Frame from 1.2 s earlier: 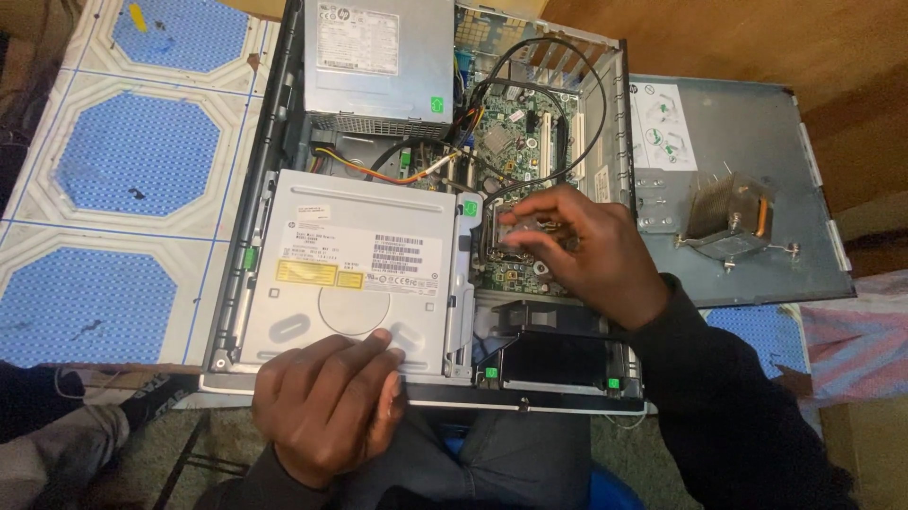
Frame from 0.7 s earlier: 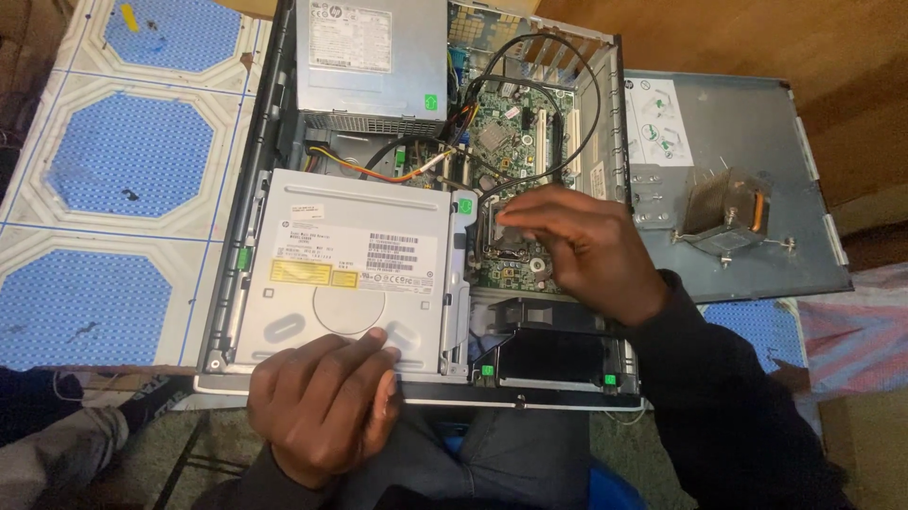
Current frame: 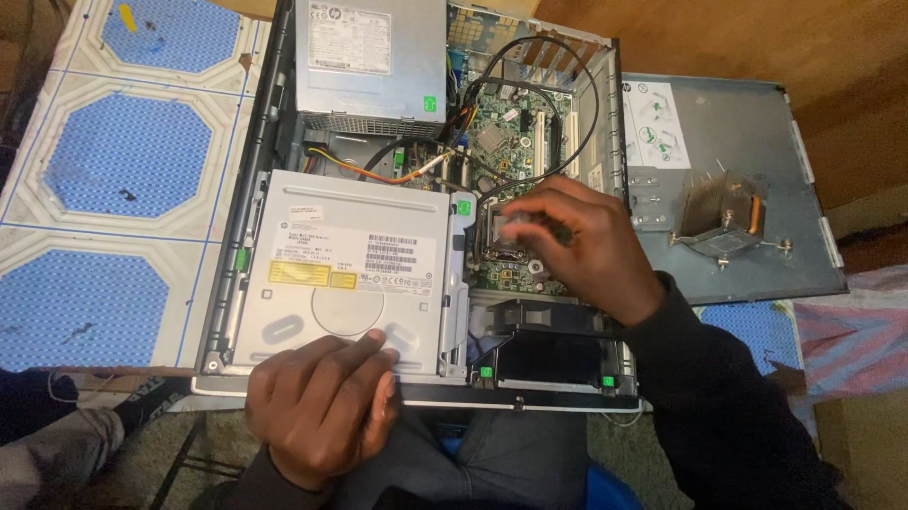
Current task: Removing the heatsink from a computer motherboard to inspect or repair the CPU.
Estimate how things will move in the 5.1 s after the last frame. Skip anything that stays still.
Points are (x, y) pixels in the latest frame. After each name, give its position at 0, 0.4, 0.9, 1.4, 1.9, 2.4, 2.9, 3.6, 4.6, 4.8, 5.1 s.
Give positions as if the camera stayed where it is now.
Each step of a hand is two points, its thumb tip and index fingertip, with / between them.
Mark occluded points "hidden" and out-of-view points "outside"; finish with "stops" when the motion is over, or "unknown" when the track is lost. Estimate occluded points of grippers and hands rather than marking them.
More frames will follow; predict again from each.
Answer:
right hand: (511, 237)/(508, 219) (510, 239)/(499, 217) (520, 231)/(497, 213) (517, 230)/(501, 211) (539, 201)/(527, 191) (543, 184)/(535, 178) (540, 174)/(529, 166) (537, 175)/(538, 171) (545, 177)/(542, 172) (544, 177)/(542, 173) (534, 172)/(537, 178)

